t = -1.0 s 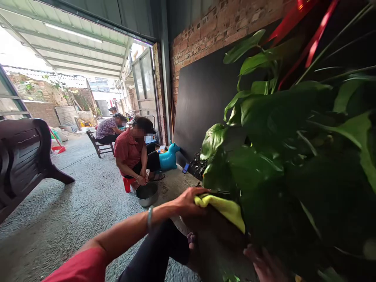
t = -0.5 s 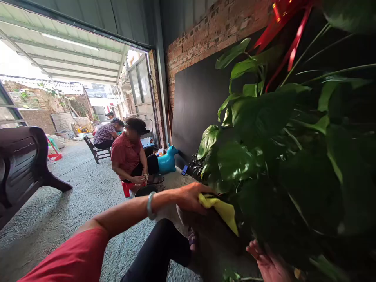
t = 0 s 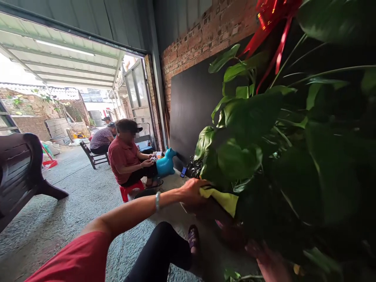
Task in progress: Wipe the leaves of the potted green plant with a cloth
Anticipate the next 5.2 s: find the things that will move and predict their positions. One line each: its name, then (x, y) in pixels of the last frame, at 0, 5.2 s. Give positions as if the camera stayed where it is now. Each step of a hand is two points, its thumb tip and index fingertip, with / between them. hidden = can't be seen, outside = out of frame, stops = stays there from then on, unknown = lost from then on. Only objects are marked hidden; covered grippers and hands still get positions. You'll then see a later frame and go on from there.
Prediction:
yellow and gray cloth: (219, 204) (249, 193)
left hand: (208, 197)/(215, 186) (220, 182)/(224, 166)

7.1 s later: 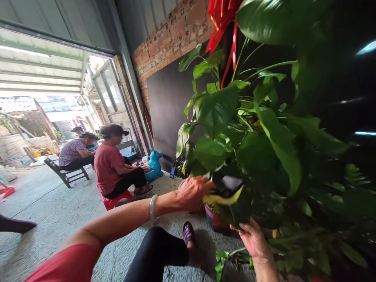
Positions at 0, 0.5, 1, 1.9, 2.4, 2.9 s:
yellow and gray cloth: (222, 192) (198, 183) (208, 203) (228, 189) (239, 188) (229, 196)
left hand: (206, 195)/(211, 188) (191, 187)/(187, 177) (198, 209)/(198, 200) (210, 188)/(205, 179) (217, 180)/(209, 171) (213, 189)/(206, 178)
right hand: (240, 222)/(241, 217) (237, 220)/(239, 215) (248, 217)/(251, 214) (240, 219)/(243, 219) stops

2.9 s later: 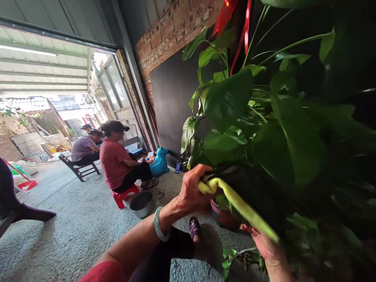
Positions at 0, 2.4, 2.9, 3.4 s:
yellow and gray cloth: (240, 196) (258, 223) (259, 224) (205, 193)
left hand: (221, 187)/(214, 176) (246, 222)/(241, 205) (240, 217)/(235, 204) (197, 187)/(193, 181)

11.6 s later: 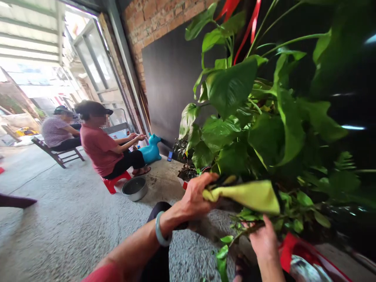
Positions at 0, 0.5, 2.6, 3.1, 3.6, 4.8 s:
yellow and gray cloth: (242, 196) (218, 234) (204, 128) (194, 221) (202, 234) (236, 182)
left hand: (222, 197)/(220, 182) (209, 236)/(209, 227) (189, 136)/(185, 130) (186, 214)/(186, 206) (206, 244)/(199, 235) unknown
right hand: (259, 213)/(254, 215) (256, 249)/(256, 245) unknown

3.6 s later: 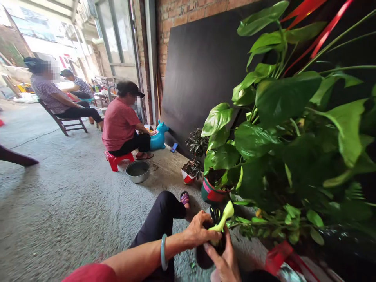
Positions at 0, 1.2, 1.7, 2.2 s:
yellow and gray cloth: (215, 230) (268, 193) (269, 207) (263, 201)
right hand: (207, 240)/(217, 220) (272, 194)/(277, 193) (274, 203)/(280, 204) (270, 194)/(274, 193)

